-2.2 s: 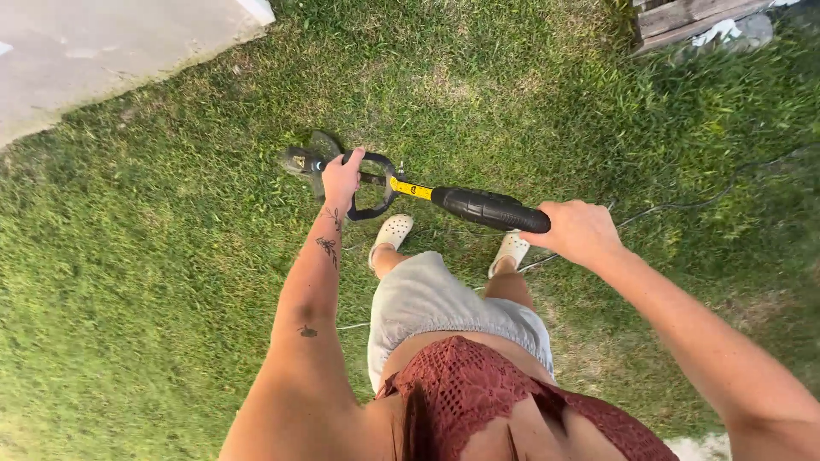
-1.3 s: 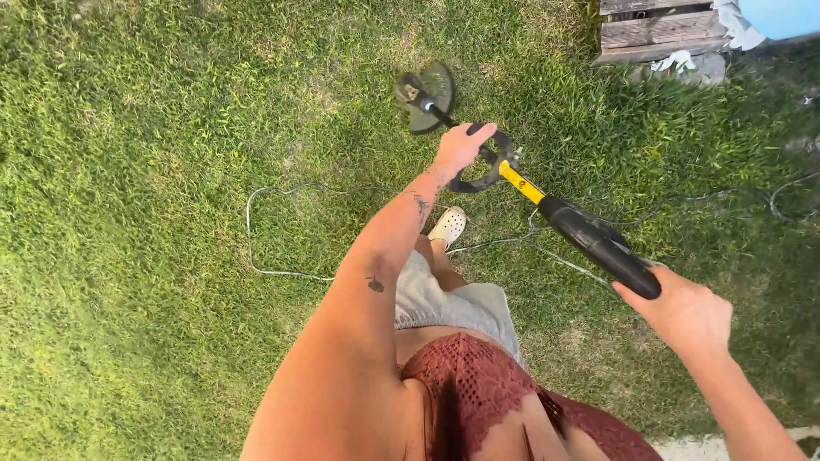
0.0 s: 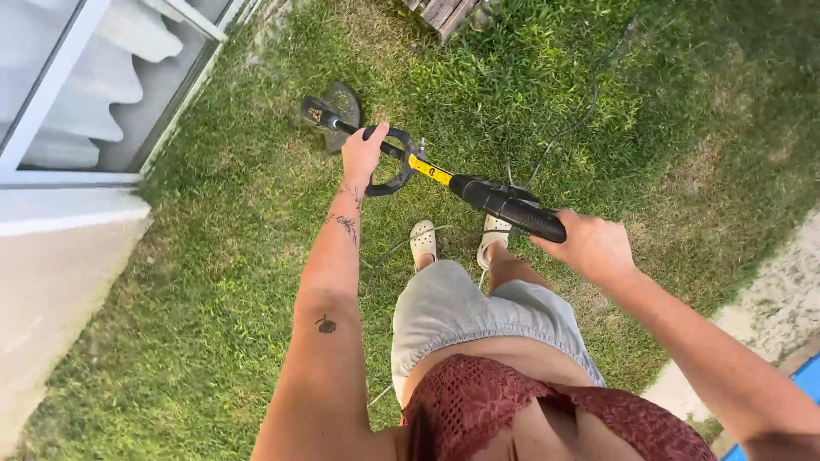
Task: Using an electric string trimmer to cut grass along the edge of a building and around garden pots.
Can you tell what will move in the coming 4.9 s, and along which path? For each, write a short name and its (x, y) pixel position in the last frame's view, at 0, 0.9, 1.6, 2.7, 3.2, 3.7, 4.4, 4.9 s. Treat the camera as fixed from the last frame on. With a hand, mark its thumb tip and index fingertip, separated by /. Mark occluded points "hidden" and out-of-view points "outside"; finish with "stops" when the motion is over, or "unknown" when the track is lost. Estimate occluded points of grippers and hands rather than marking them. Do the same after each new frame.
black and yellow string trimmer: (429, 170) (752, 80) (627, 171) (778, 69) (644, 129) (788, 102) (662, 215) (571, 239)
left hand: (386, 126)/(381, 143) (704, 24)/(678, 53) (562, 143)/(548, 160) (720, 14)/(697, 43) (580, 84)/(564, 105) (714, 49)/(697, 75) (602, 164)/(592, 186) (500, 202)/(494, 221)
right hand: (537, 245)/(561, 224) outside (779, 200)/(788, 184) outside (778, 181)/(793, 173) outside (798, 288)/(819, 270) (720, 293)/(730, 268)

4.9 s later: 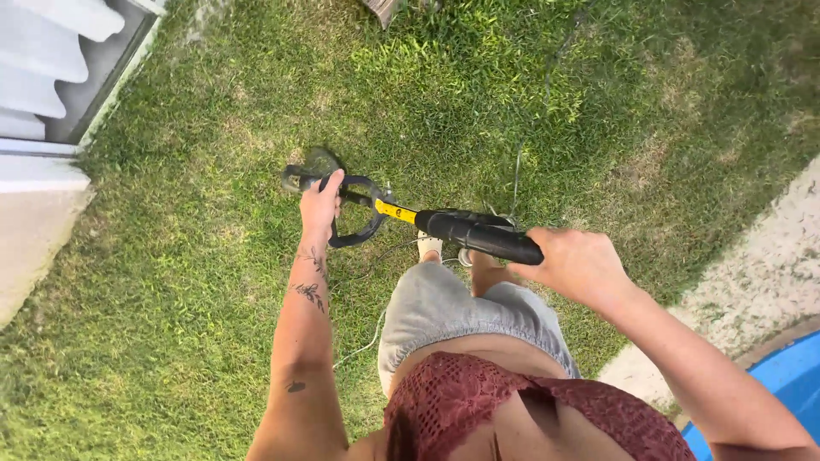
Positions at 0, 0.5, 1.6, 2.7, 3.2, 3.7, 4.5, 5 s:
black and yellow string trimmer: (396, 213) (430, 189) (406, 143) (469, 112) (324, 170) (316, 243) stops
long grey power cord: (516, 186) (516, 186) (478, 183) hidden hidden (299, 27) (353, 28) (345, 57)
left hand: (341, 174)/(339, 194) (350, 144)/(345, 166) (433, 135)/(427, 109) (491, 111)/(493, 69) (416, 78)/(380, 159) outside outside outside
right hand: (511, 270)/(533, 246) (573, 249)/(584, 222) (466, 224)/(450, 210) unknown

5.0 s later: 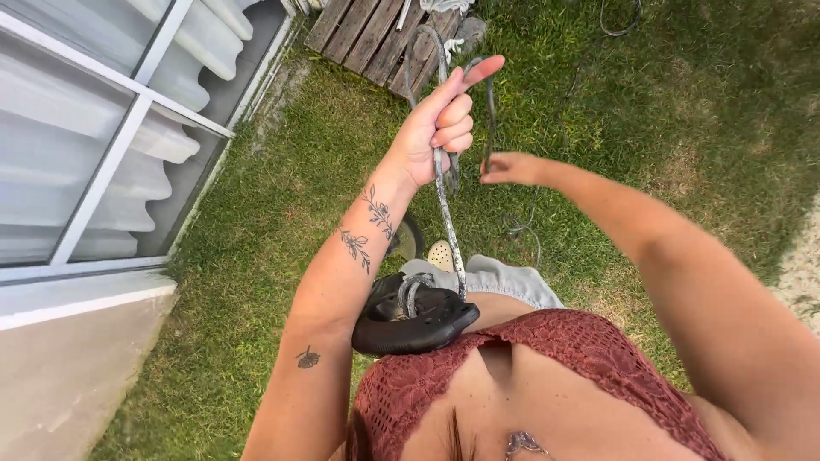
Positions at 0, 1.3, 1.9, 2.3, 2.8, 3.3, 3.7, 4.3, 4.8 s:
long grey power cord: (448, 115) (344, 194) (395, 201) (364, 155) (389, 207) (398, 192) (359, 161) (381, 189) (452, 228)
left hand: (458, 71)/(496, 59) (279, 190)/(308, 162) (340, 200)/(344, 222) (235, 181)/(256, 142) (380, 222)/(411, 237) (320, 209)/(329, 224) (211, 179)/(233, 172) (388, 235)/(403, 233) (458, 271)/(448, 265)
right hand: (487, 175)/(483, 175) (578, 130)/(581, 127) (369, 163)/(378, 149) (406, 205)/(405, 236) (392, 255)/(395, 238) (385, 147)/(379, 180) (466, 224)/(465, 251) (423, 276)/(436, 262) (423, 243)/(417, 223)

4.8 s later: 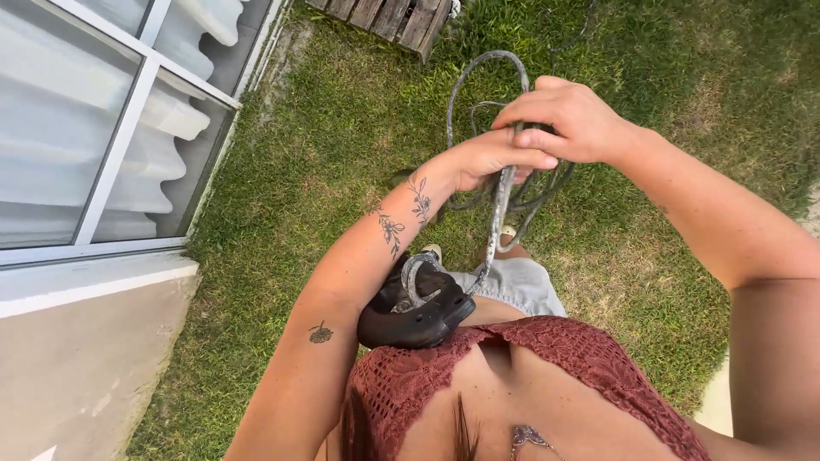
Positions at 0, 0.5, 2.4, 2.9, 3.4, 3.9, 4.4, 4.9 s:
black and yellow string trimmer: (400, 282) (400, 282) outside outside outside outside outside outside
long grey power cord: (510, 154) (531, 126) hidden hidden outside stops
left hand: (553, 166)/(540, 163) (454, 121)/(425, 125) outside outside outside outside outside outside
right hand: (518, 136)/(499, 125) (610, 111)/(610, 95) unknown

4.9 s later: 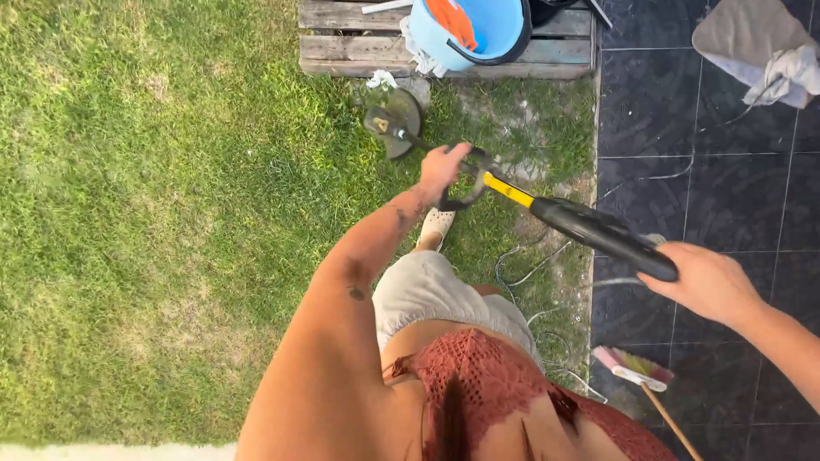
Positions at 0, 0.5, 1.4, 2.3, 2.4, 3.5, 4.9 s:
black and yellow string trimmer: (509, 191) (411, 140) (458, 139) (399, 110) (420, 105) (503, 133) (535, 185)
left hand: (468, 148)/(448, 147) (365, 108)/(363, 124) (413, 104)/(416, 118) (355, 79)/(351, 98) (381, 66)/(375, 85) (459, 100)/(458, 113) (480, 163)/(482, 176)
right hand: (645, 279)/(655, 269) (522, 206)/(530, 192) (587, 213)/(600, 201) (515, 168)/(528, 158) (544, 166)/(559, 157) (661, 163)/(672, 158) (689, 193)/(676, 179)

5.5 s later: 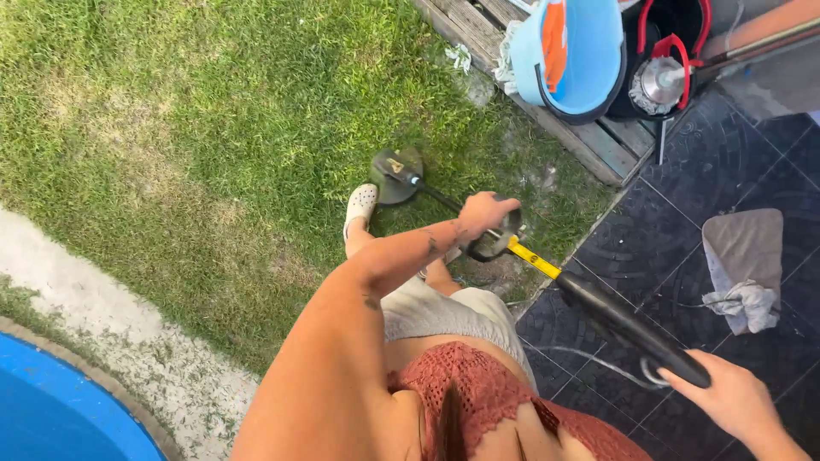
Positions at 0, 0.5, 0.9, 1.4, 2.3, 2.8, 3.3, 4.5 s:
black and yellow string trimmer: (533, 259) (330, 108) (356, 109) (289, 94) (279, 42) outside outside outside
left hand: (516, 203)/(508, 215) (316, 55)/(310, 70) (349, 47)/(346, 65) (271, 49)/(269, 67) outside/(246, 11) outside outside outside
right hand: (665, 372)/(671, 370) (398, 211)/(422, 211) (414, 228)/(443, 235) (368, 178)/(392, 169) (378, 130)/(398, 124) outside outside outside

